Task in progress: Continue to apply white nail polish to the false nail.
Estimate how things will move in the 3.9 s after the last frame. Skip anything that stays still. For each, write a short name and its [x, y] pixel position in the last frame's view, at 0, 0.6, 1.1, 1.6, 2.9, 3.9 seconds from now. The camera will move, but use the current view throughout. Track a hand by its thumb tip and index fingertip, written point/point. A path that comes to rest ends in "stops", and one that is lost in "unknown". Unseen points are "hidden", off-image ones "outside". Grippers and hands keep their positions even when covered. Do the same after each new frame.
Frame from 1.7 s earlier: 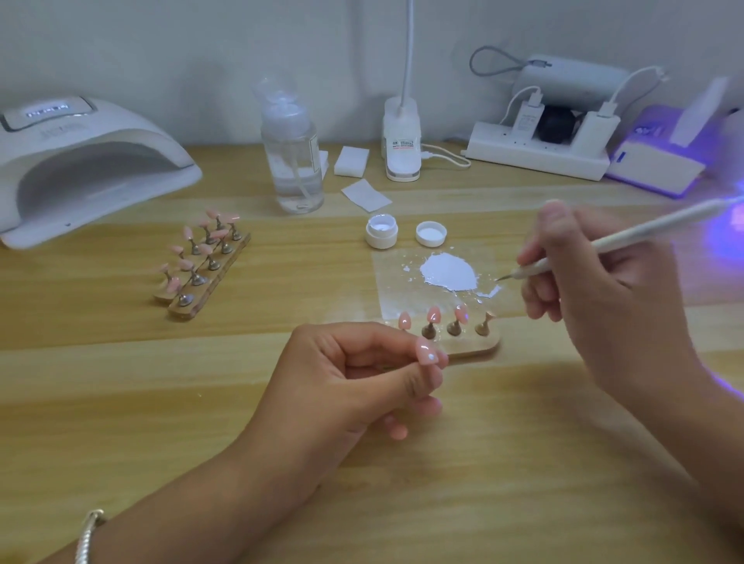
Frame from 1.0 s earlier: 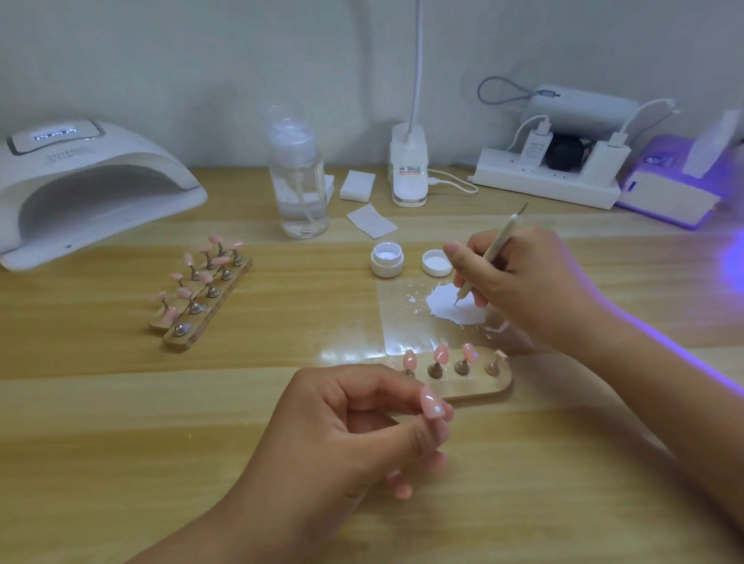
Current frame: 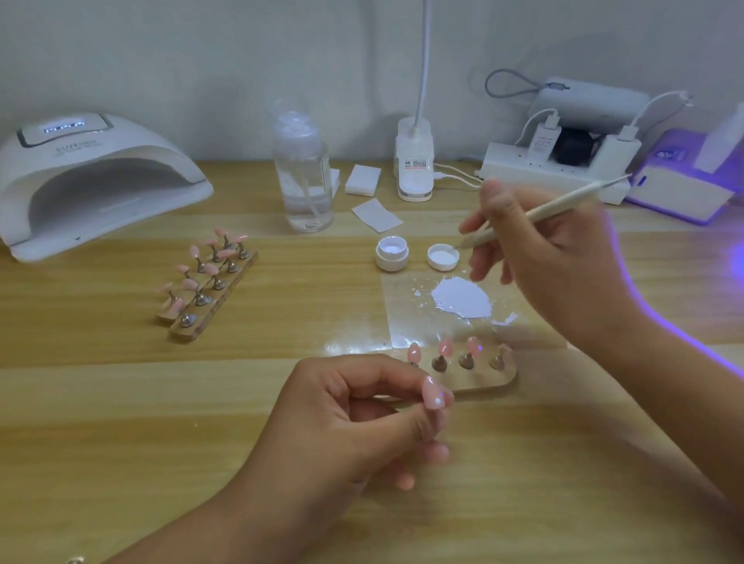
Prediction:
white dotting tool: [542, 213] [587, 348] [560, 368] [557, 368] [559, 363] [547, 267]
pink false nail on metal peg: [432, 393] [438, 403] [438, 404] stops
left hand: [454, 416]/[447, 403] [449, 420]/[447, 405] [445, 420]/[445, 418] [449, 418]/[451, 412] stops
right hand: [489, 178]/[467, 236] [481, 297]/[501, 379] [465, 316]/[484, 382] [456, 318]/[469, 375] [453, 317]/[469, 377] [503, 222]/[487, 283]

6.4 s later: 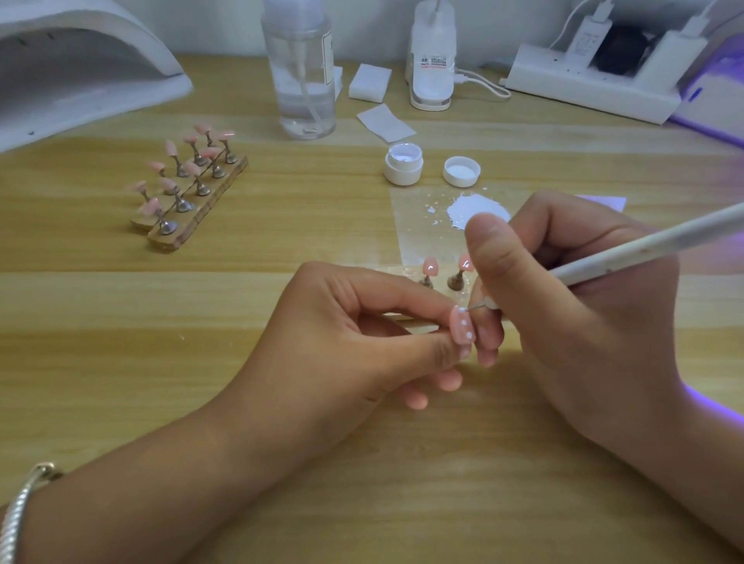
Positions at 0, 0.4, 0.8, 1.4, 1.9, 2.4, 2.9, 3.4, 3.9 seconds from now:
white dotting tool: [616, 258] [616, 256] [618, 257] [671, 221] [695, 236] [700, 241] [686, 159] [571, 174] [571, 178]
pink false nail on metal peg: [462, 326] [461, 326] [460, 327] [458, 325] [366, 255] [387, 276] [384, 287] stops
left hand: [477, 337]/[480, 336] [477, 337]/[480, 336] [477, 338]/[479, 337] [475, 343]/[471, 327] [401, 266]/[384, 252] [423, 282]/[419, 244] [438, 295]/[428, 266] [446, 281]/[443, 255] [443, 264]/[435, 265]
right hand: [487, 236]/[534, 310] [470, 224]/[514, 294] [470, 219]/[507, 292] [565, 157]/[588, 249] [604, 152]/[593, 243] [569, 175]/[579, 256] [582, 94]/[542, 182] [529, 136]/[517, 191] [531, 142]/[516, 193]

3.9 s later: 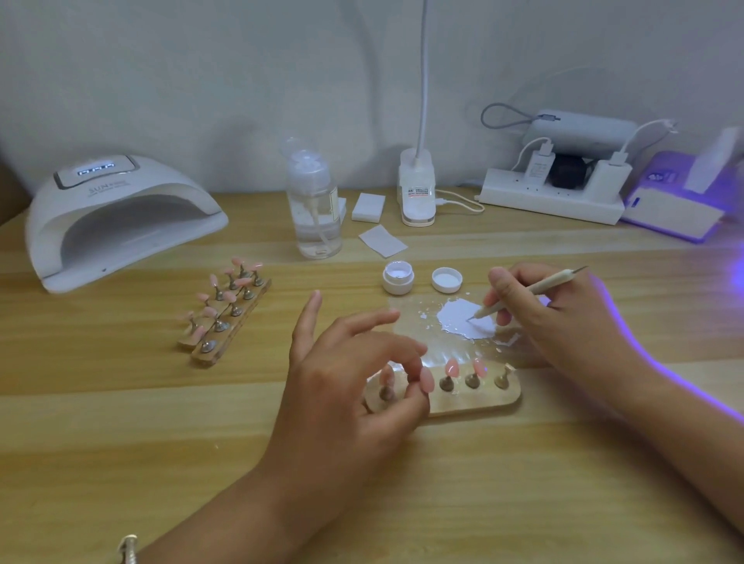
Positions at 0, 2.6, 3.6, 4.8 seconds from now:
white dotting tool: [529, 293] hidden [563, 375] [584, 268]
pink false nail on metal peg: [425, 380] [444, 393] [442, 393] [439, 386]
left hand: [428, 377]/[422, 378] [447, 398]/[450, 396] [445, 399]/[445, 399] [442, 392]/[445, 386]

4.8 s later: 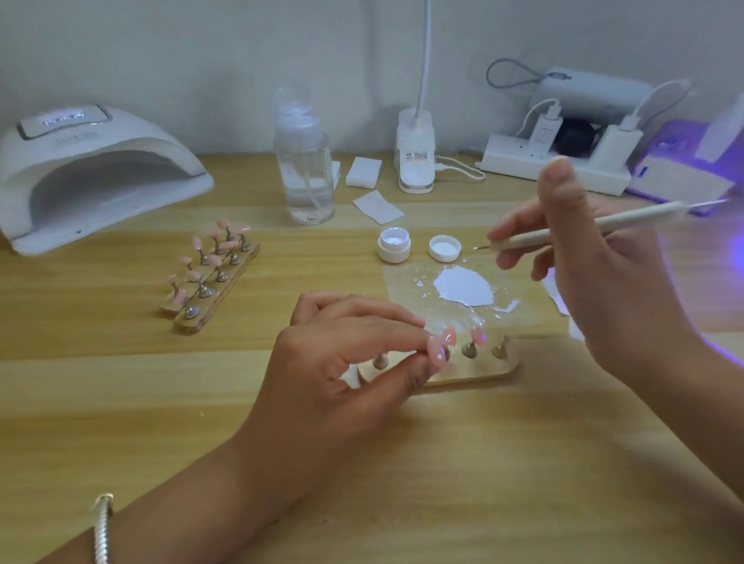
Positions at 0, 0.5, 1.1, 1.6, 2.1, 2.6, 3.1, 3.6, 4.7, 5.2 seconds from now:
white dotting tool: [599, 226] [526, 267] [537, 263] [565, 245] [578, 338] [573, 343] [570, 340] [569, 337] [568, 336] [605, 277]
right hand: [559, 153]/[494, 237] [480, 235]/[471, 278] [487, 238]/[477, 276] [522, 190]/[475, 226] [497, 267]/[485, 342] [472, 285]/[482, 347] [466, 289]/[472, 345] [464, 287]/[471, 345] [464, 286]/[472, 343] [521, 205]/[538, 290]

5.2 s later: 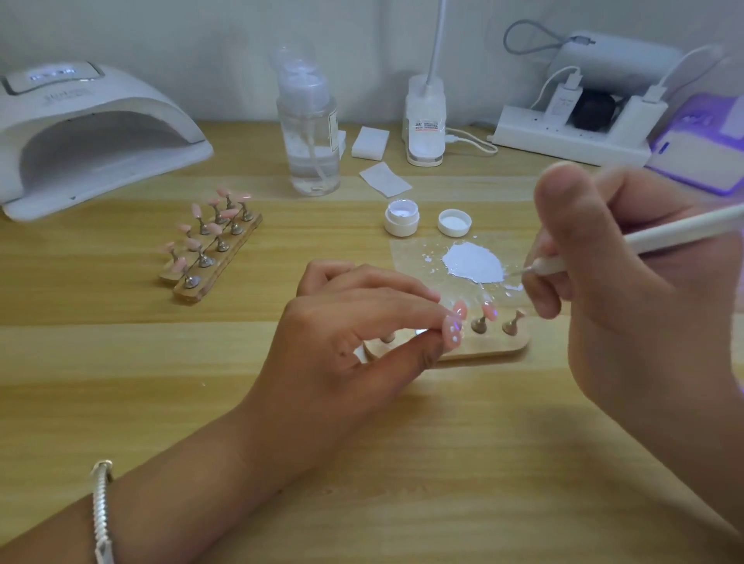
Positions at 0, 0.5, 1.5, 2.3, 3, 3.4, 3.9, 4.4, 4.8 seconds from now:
white dotting tool: [645, 241] [555, 233] [646, 232] [610, 281] [601, 282] [601, 284] [644, 236] [669, 222] [669, 227]
pink false nail on metal peg: [452, 331] [452, 322] [453, 322] [453, 334] [451, 337] [452, 339] [449, 328] [415, 271] [445, 314]
left hand: [451, 334]/[456, 330] [455, 330]/[452, 329] [456, 333]/[458, 326] [459, 338]/[467, 328] [457, 336]/[465, 330] [456, 338]/[465, 330] [451, 330]/[456, 323] [423, 290]/[421, 286] [448, 335]/[449, 320]
right hand: [555, 160]/[565, 257] [521, 183]/[489, 242] [530, 180]/[533, 247] [479, 244]/[491, 306] [473, 245]/[498, 307] [469, 246]/[496, 309] [546, 171]/[560, 254] [552, 163]/[563, 244] [545, 171]/[560, 254]

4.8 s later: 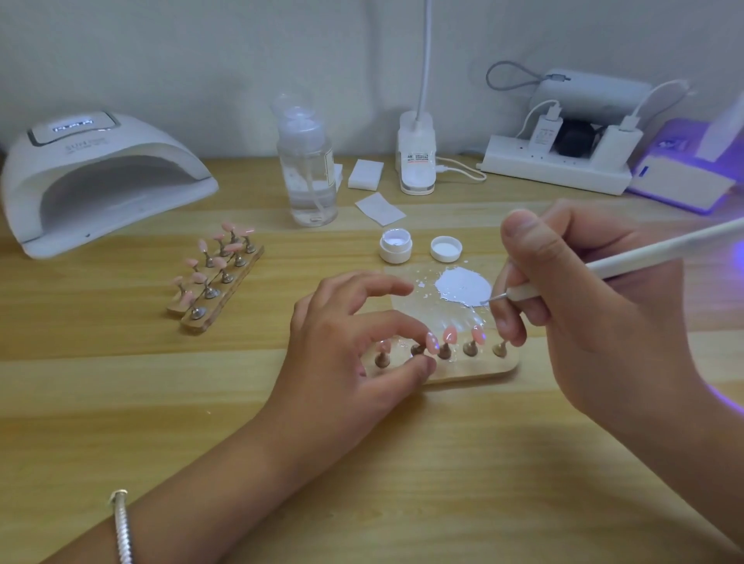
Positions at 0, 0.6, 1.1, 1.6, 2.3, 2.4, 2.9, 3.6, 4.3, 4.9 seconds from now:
white dotting tool: [622, 263] [623, 267] [629, 264] [499, 319] [533, 309] [533, 312] [560, 250] [526, 269] [531, 270] [539, 268]
pink false nail on metal peg: [449, 338] [449, 338] [449, 338] [450, 336] [441, 324] [436, 326] [411, 322] stops
left hand: [439, 360]/[439, 346] [441, 366]/[438, 348] [437, 366]/[424, 331] [449, 381]/[408, 341] [445, 342]/[440, 312] [431, 331]/[436, 314] [409, 315]/[427, 317] [414, 315]/[427, 310] stops
right hand: [512, 214]/[532, 286] [509, 222]/[533, 296] [502, 214]/[511, 270] [435, 351]/[433, 306] [436, 349]/[437, 310] [432, 354]/[433, 316] [538, 183]/[467, 226] [483, 245]/[480, 278] [484, 245]/[485, 279] [498, 234]/[496, 279]

